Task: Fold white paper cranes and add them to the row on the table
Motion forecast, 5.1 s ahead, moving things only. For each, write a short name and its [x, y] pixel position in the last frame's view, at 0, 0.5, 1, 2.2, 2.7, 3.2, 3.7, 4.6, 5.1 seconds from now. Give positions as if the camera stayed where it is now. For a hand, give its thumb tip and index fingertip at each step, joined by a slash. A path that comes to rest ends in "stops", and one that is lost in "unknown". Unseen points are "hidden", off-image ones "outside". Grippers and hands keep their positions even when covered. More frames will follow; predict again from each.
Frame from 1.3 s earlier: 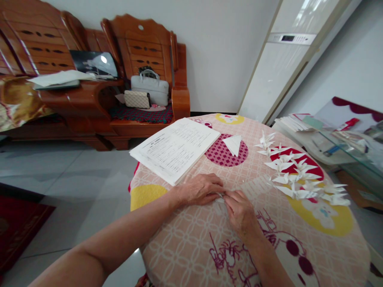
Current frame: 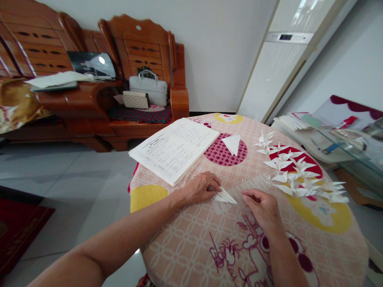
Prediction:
partly folded white paper crane: [224, 197] [220, 196] [216, 191] [217, 191] [216, 190] [214, 189] [215, 190] [219, 194] [222, 194]
left hand: [216, 194]/[223, 193] [214, 193]/[222, 192] [212, 189]/[216, 185] [209, 186]/[214, 181] [207, 185]/[216, 180] [204, 185]/[209, 183] [212, 185]/[212, 187] [210, 183]/[211, 186] [212, 186]/[219, 183]
right hand: [244, 196]/[240, 194] [228, 193]/[222, 193] [225, 195]/[217, 194] [223, 196]/[217, 194] [223, 195]/[217, 194] [220, 197]/[215, 189] [220, 196]/[214, 190] [232, 199]/[226, 197] [236, 202]/[231, 202]

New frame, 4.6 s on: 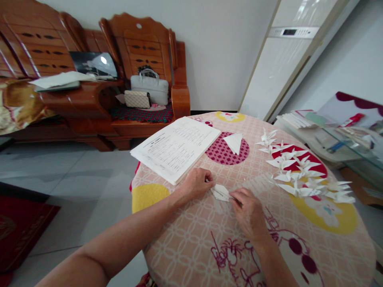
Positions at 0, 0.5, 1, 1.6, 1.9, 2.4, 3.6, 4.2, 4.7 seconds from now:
partly folded white paper crane: [221, 193] [223, 194] [228, 197] [227, 197] [226, 197] [227, 197] [216, 191] stops
left hand: [212, 183]/[212, 185] [214, 186]/[221, 182] [218, 196]/[232, 195] [218, 196]/[229, 197] [217, 196]/[229, 196] [216, 195]/[229, 196] [214, 181]/[211, 182] stops
right hand: [233, 199]/[228, 197] [238, 201]/[233, 201] [240, 204]/[235, 201] [239, 203]/[234, 203] [238, 203]/[229, 196] [243, 201]/[236, 198] [222, 194]/[216, 193] [222, 194]/[216, 194] [219, 198]/[214, 198]

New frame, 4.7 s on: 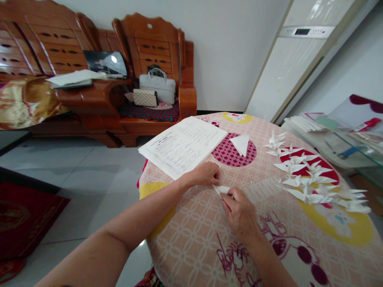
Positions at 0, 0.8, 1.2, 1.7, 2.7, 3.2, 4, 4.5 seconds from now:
partly folded white paper crane: [221, 191] [221, 189] [223, 191] [223, 191] [226, 193] [227, 193] [228, 201] [228, 202]
left hand: [218, 182]/[216, 183] [218, 180]/[216, 182] [217, 186]/[219, 187] [216, 183]/[218, 186] [217, 193]/[224, 196] [223, 195]/[225, 198] [225, 210]/[218, 211] [223, 210]/[219, 213]
right hand: [225, 199]/[220, 199] [224, 199]/[218, 197] [224, 199]/[218, 195] [226, 200]/[220, 196] [232, 200]/[223, 198] [233, 201]/[224, 196] [230, 208]/[226, 215] [230, 211]/[225, 217]

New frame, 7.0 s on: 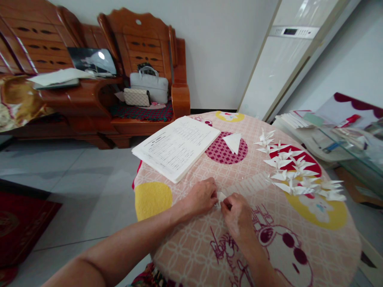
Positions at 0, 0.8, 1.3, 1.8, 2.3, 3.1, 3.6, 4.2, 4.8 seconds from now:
left hand: [215, 197]/[214, 201] [210, 197]/[215, 195] [209, 198]/[216, 193] [214, 184]/[216, 176] [224, 188]/[219, 193] [222, 196]/[226, 195] [221, 204]/[221, 205] [219, 201]/[220, 204] [219, 200]/[219, 202]
right hand: [226, 202]/[224, 209] [228, 205]/[224, 205] [227, 194]/[223, 192] [227, 194]/[229, 196] [227, 194]/[228, 200] [227, 204]/[223, 207] [227, 203]/[222, 207] [226, 202]/[222, 207] [229, 202]/[225, 207]

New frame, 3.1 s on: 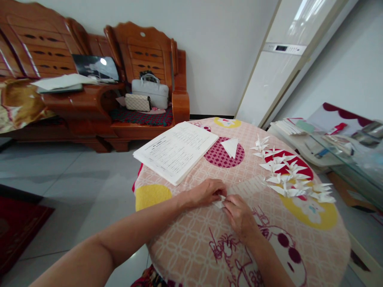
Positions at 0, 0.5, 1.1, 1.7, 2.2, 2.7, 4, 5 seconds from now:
left hand: [220, 198]/[224, 198] [219, 206]/[219, 207] [217, 203]/[219, 206] [217, 202]/[218, 205] [217, 200]/[216, 204] [203, 165]/[202, 168] [217, 201]/[219, 204] [217, 200]/[217, 203]

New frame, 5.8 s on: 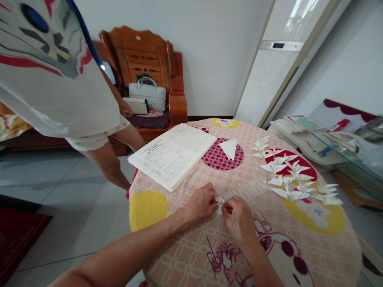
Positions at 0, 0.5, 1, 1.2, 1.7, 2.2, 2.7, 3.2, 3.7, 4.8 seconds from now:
left hand: [215, 205]/[214, 208] [215, 205]/[214, 207] [210, 206]/[214, 206] [209, 205]/[214, 205] [207, 205]/[220, 195] [212, 208]/[221, 209] [216, 207]/[220, 199] [216, 205]/[216, 200] [222, 207]/[222, 205] [221, 209]/[232, 202]
right hand: [226, 207]/[223, 212] [224, 206]/[223, 210] [226, 208]/[223, 210] [226, 208]/[223, 210] [231, 212]/[224, 208] [232, 210]/[222, 207] [224, 209]/[220, 210] [225, 209]/[221, 211] [230, 204]/[228, 201] [230, 207]/[228, 212]

